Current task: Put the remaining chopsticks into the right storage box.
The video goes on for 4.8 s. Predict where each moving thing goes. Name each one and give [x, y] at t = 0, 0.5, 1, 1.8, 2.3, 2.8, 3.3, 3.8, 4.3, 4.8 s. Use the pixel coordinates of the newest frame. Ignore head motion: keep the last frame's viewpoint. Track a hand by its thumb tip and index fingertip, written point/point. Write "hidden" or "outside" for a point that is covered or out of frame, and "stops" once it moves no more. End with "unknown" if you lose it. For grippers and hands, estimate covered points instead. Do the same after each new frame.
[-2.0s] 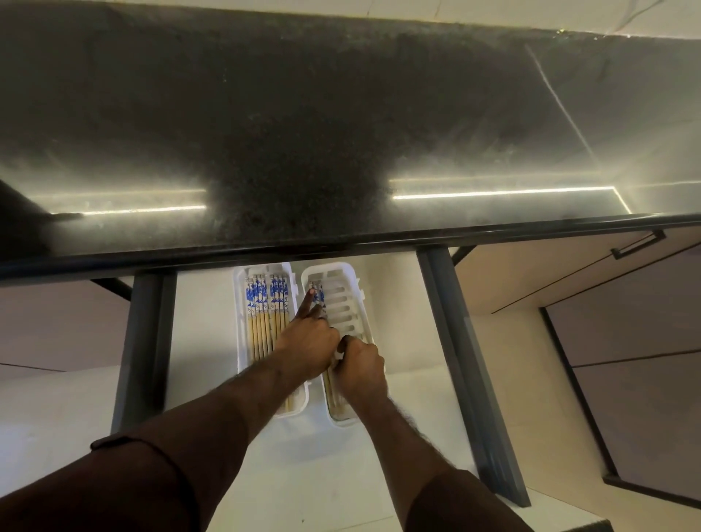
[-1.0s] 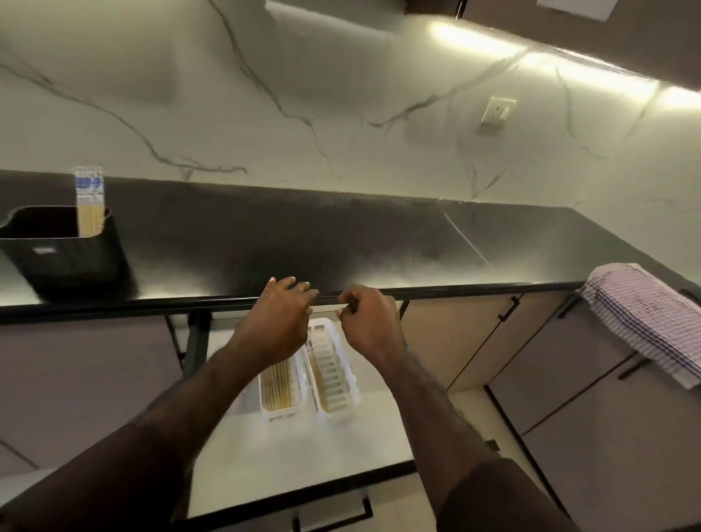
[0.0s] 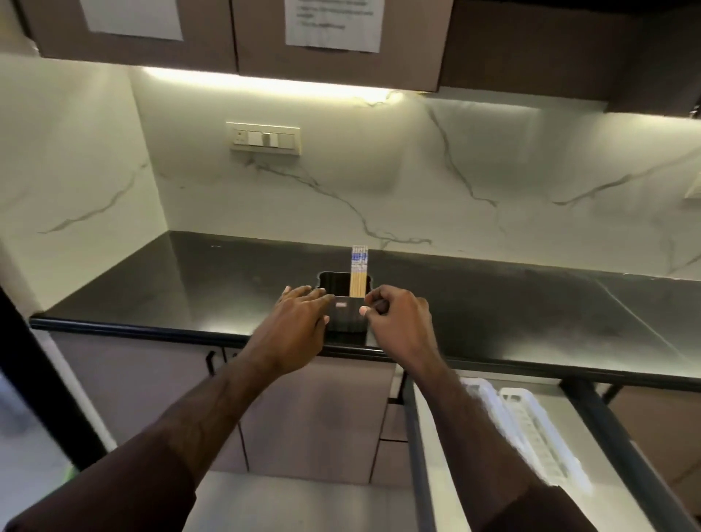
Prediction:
bundle of wooden chopsticks with blue-and-white tops: [354, 285] [354, 285] [354, 285] [351, 280] [345, 260] [345, 210] [339, 211] [361, 274] [517, 356] [628, 406]
left hand: [324, 315]/[333, 289] [291, 275]/[290, 251] [344, 256]/[343, 240] [353, 257]/[350, 247] [354, 233]/[353, 225] [353, 178]/[354, 174] [345, 186]/[348, 183] [369, 238]/[375, 239] [533, 315]/[531, 308] [629, 369]/[627, 361]
right hand: [361, 308]/[363, 301] [313, 274]/[315, 268] [352, 260]/[355, 254] [350, 268]/[352, 260] [346, 261]/[345, 257] [340, 237]/[337, 234] [336, 239]/[333, 235] [355, 304]/[353, 300] [507, 393]/[502, 390] [624, 437]/[617, 436]

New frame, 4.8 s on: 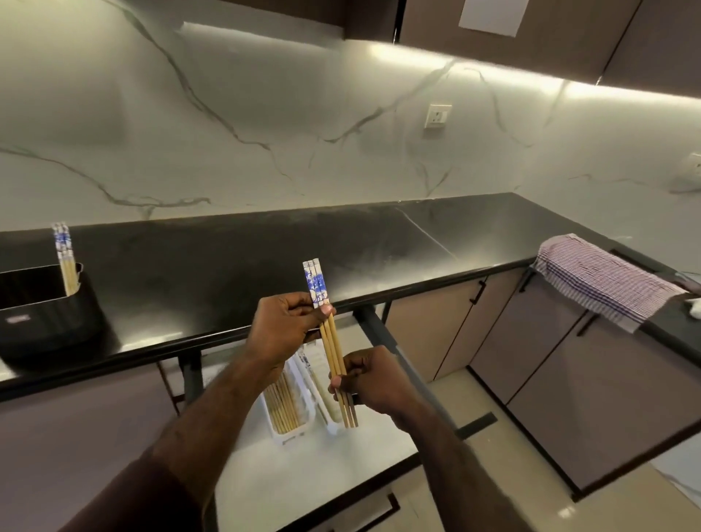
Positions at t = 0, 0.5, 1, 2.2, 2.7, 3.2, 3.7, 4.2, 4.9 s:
bundle of wooden chopsticks with blue-and-white tops: [331, 344] [345, 364] [333, 373] [323, 387] [324, 384] [330, 390] [330, 390] hidden hidden
left hand: [326, 308]/[327, 299] [340, 341]/[339, 331] [328, 361]/[324, 351] [330, 379]/[324, 359] [332, 382]/[327, 360] [337, 330]/[330, 310] [220, 308]/[202, 279] outside outside
right hand: [333, 375]/[333, 374] [350, 387]/[350, 388] [337, 381]/[340, 382] [327, 387]/[327, 381] [326, 383]/[332, 376] [342, 333]/[347, 320] [262, 295]/[259, 287] outside outside

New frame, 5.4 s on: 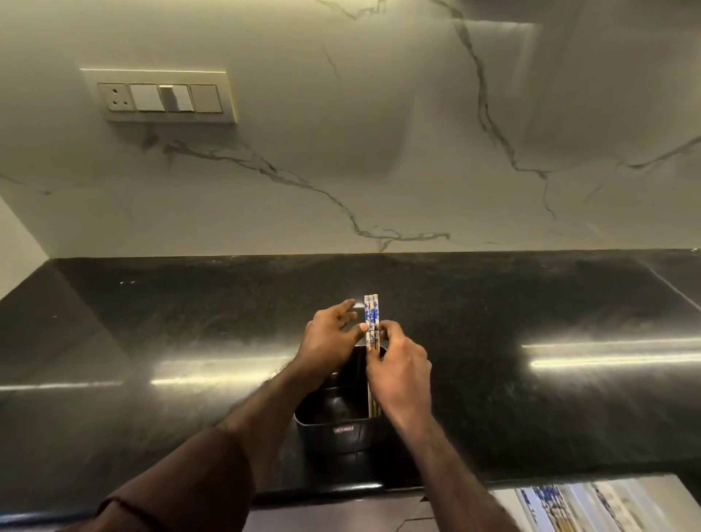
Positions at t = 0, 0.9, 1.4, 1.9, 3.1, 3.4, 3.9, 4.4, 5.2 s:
bundle of wooden chopsticks with blue-and-white tops: [372, 355] [360, 350] [330, 285] [303, 370] outside outside outside outside outside
left hand: [367, 329]/[351, 299] [366, 300]/[364, 290] [330, 215]/[331, 197] [290, 296]/[306, 254] outside outside outside outside outside/[631, 511]
right hand: [370, 342]/[377, 320] [352, 336]/[350, 329] [322, 321]/[318, 314] [293, 428]/[285, 415] outside outside outside outside outside

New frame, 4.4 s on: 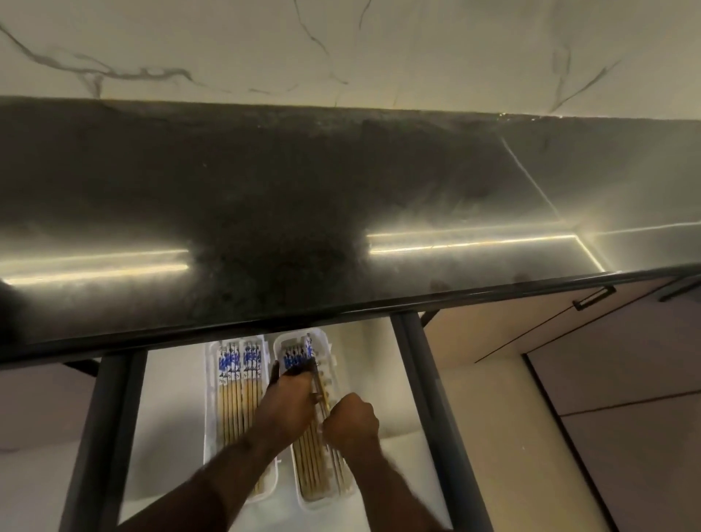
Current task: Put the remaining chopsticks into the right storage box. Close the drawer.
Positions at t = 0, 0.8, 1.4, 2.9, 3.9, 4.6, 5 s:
bundle of wooden chopsticks with blue-and-white tops: [325, 415] [319, 420] [320, 419] outside stops
kitchen drawer with black handle: [285, 461] [285, 461] [285, 461] [285, 461] [292, 468] [281, 400] [278, 355]
left hand: [318, 384]/[323, 383] [322, 389]/[322, 365] [322, 402]/[323, 365] outside outside outside [168, 503]/[125, 445]
right hand: [322, 418]/[335, 411] [311, 421]/[319, 403] [313, 428]/[318, 417] outside outside outside [296, 489]/[296, 474]

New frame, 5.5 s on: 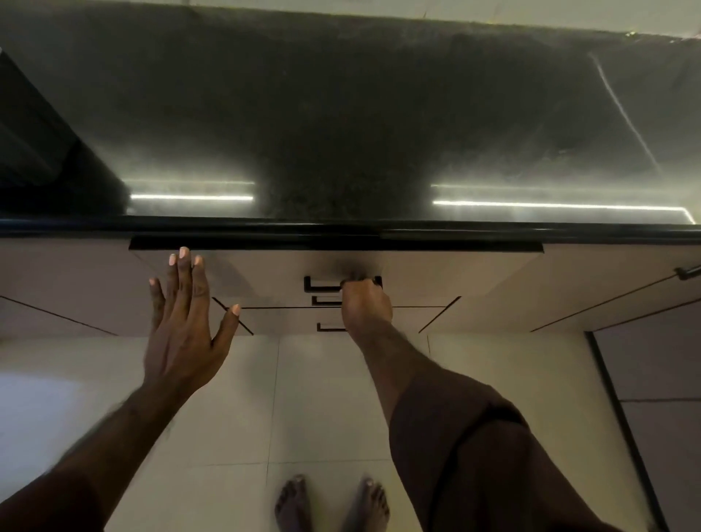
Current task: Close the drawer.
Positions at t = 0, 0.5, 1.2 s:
left hand: [237, 307]/[197, 257] [257, 282]/[215, 233] [263, 264]/[221, 206]
right hand: [347, 304]/[348, 294] [351, 284]/[348, 271] [347, 287]/[344, 264]

